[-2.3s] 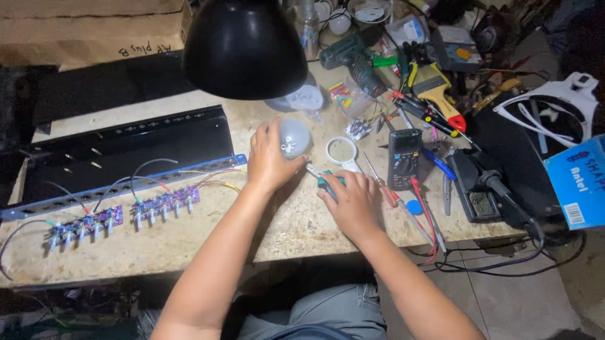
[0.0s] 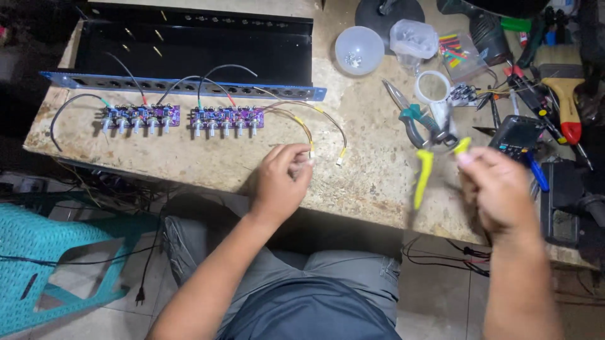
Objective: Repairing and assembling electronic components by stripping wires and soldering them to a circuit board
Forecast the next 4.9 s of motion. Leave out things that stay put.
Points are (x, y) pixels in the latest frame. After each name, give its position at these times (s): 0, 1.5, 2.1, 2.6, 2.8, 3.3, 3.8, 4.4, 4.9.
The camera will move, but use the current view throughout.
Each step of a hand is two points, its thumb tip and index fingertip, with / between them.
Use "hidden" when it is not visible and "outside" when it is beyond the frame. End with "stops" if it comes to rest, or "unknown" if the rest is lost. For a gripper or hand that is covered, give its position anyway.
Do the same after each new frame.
yellow-handled wire stripper: (439, 151) (423, 164) stops
short wire harness with connector: (301, 123) (323, 165) (326, 161) (324, 162) (325, 163) (327, 171) (319, 166) (318, 171) (320, 174)
long wire harness with connector: (318, 110) (355, 118) stops
left hand: (304, 161)/(309, 147) (310, 176)/(307, 156) (342, 159)/(345, 152) (341, 160)/(344, 155) (341, 162)/(343, 157) (348, 171)/(350, 167) (339, 168)/(340, 161) (336, 174)/(337, 166) (336, 180)/(338, 172)
right hand: (469, 156)/(465, 162) (372, 146)/(372, 141) (357, 163)/(351, 153) (359, 159)/(356, 153) (362, 162)/(357, 160) (366, 165)/(361, 171) (371, 168)/(378, 157) (363, 176)/(358, 178) (378, 168)/(368, 165)

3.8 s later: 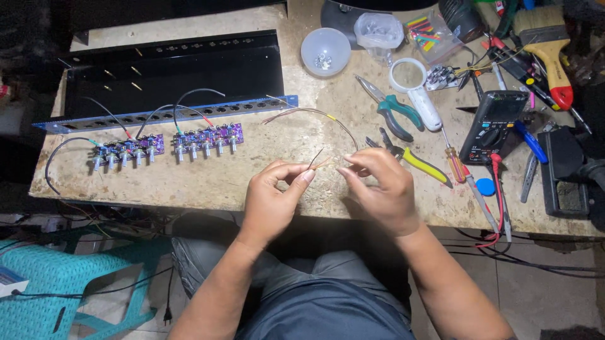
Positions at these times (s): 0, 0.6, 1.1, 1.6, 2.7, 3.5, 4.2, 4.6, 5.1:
short wire harness with connector: (310, 169) (309, 174) (312, 178) (318, 185) (329, 162) (322, 155) (288, 136) (294, 135) (294, 133)
soldering iron: (596, 174) (596, 174) (596, 174) (596, 174) outside outside (367, 171) (362, 171) (358, 172)
left hand: (311, 173)/(312, 166) (310, 178)/(310, 171) (311, 185)/(312, 176) (318, 194)/(320, 185) (330, 169)/(329, 160) (323, 160)/(325, 147) (297, 132)/(299, 136) (303, 134)/(303, 136) (303, 132)/(303, 135)
right hand: (343, 168)/(347, 156) (335, 178)/(331, 181) (349, 167)/(340, 166) (344, 176)/(339, 185) outside outside (376, 185)/(378, 171) (366, 180)/(374, 175) (362, 184)/(372, 176)

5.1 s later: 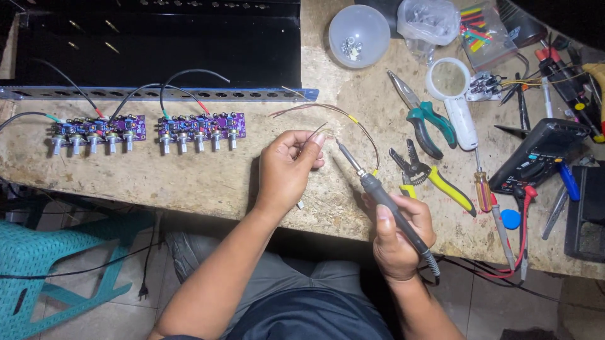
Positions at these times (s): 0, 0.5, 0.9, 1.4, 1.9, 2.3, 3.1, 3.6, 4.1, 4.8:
short wire harness with connector: (310, 138) (310, 138) (310, 137) (306, 143) (315, 147) (311, 157) (362, 202) (359, 212) (359, 212) (343, 169)
soldering iron: (379, 194) (377, 192) (378, 191) (456, 200) (425, 193) (405, 194) (418, 195) (443, 208) (452, 232) outside
left hand: (321, 138)/(320, 141) (321, 138)/(320, 140) (321, 138)/(320, 141) (316, 144)/(315, 141) (319, 148)/(319, 150) (323, 150)/(322, 146) (354, 195)/(355, 192) (354, 211)/(359, 199) (355, 216)/(358, 202) (344, 179)/(342, 159)
right hand: (383, 209)/(394, 199) (380, 207)/(392, 197) (381, 206)/(392, 196) (434, 214)/(458, 204) (430, 202)/(435, 191) (407, 204)/(413, 189) (369, 198)/(384, 198) (385, 210)/(403, 209) (397, 234)/(409, 227) outside

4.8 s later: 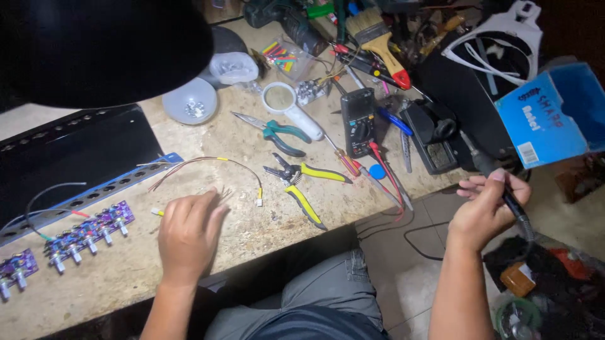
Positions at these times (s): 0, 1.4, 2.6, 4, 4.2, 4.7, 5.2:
short wire harness with connector: (208, 200) (190, 218) (138, 231) stops
long wire harness with connector: (223, 160) (223, 160) (223, 160) (223, 160) (223, 160) (209, 156) (231, 196)
soldering iron: (491, 170) hidden (441, 139) stops
small white circuit board with wires: (312, 91) (316, 88) (209, 241) (175, 241) (175, 242) (176, 236) (177, 220)
left hand: (225, 207)/(214, 193) (218, 217)/(193, 194) (212, 222)/(202, 205) (160, 264)/(159, 294) (191, 279)/(187, 296) (193, 243)/(185, 234) (213, 208)/(210, 194)
right hand: (500, 177)/(501, 177) (332, 84)/(334, 76) (195, 211)/(197, 218) (218, 244)/(217, 239) (215, 226)/(212, 222) (212, 158)/(220, 155) (231, 191)/(228, 187)

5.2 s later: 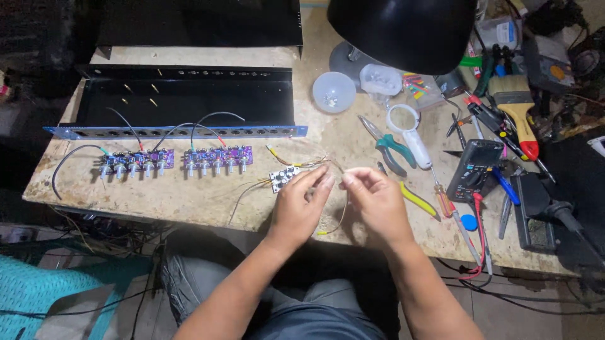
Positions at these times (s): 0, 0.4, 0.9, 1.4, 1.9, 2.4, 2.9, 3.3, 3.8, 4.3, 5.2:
yellow-handled wire stripper: (405, 191) (405, 191) (405, 191) (398, 186) (363, 204) (362, 201) (356, 209) (360, 210) (356, 210) (363, 206) (359, 216)
long wire harness with connector: (342, 179) (328, 215) (309, 244) (322, 244) (320, 252) (327, 243) (329, 252) (334, 191) (331, 188) (333, 187) (328, 188)
left hand: (332, 181)/(331, 170) (329, 172)/(333, 162) (332, 185)/(338, 179) (337, 183)/(338, 177) (341, 177)/(342, 173) (337, 174)/(340, 175) (336, 188)/(340, 186) (336, 190)/(338, 192) (333, 194)/(335, 195) (342, 189)/(343, 187) (337, 189)/(337, 188)
right hand: (347, 175)/(345, 171) (325, 217)/(322, 215) (373, 220)/(397, 207) (395, 212)/(405, 210) (377, 218)/(352, 220) (379, 219)/(347, 208) (372, 231)/(346, 212) (372, 228)/(346, 220) (361, 228)/(340, 222) (368, 228)/(348, 211) (375, 228)/(344, 230)

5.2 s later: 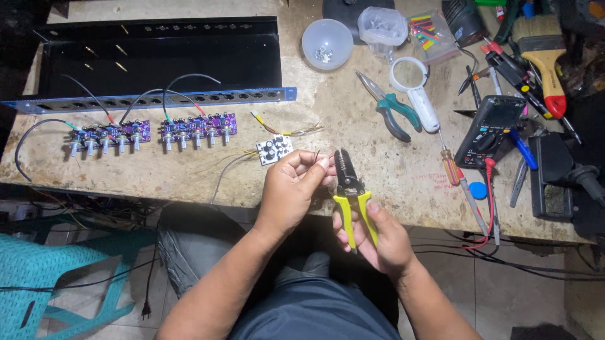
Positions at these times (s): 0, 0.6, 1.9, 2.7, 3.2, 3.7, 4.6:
yellow-handled wire stripper: (351, 192) (351, 193) (352, 196) (356, 197) (356, 197) (357, 195) (386, 181)
long wire harness with connector: (317, 161) (321, 162) (328, 168) (330, 168) (330, 169) (329, 167) (315, 232)
left hand: (328, 161)/(329, 159) (330, 165)/(331, 162) (336, 172)/(336, 166) (338, 173)/(338, 166) (338, 173)/(337, 167) (335, 170)/(337, 170) (342, 169)/(311, 182)
right hand: (371, 202)/(337, 204) (367, 205)/(338, 207) (360, 215)/(346, 198) (357, 217)/(357, 186) (357, 217)/(357, 185) (359, 215)/(359, 193) (380, 203)/(365, 205)

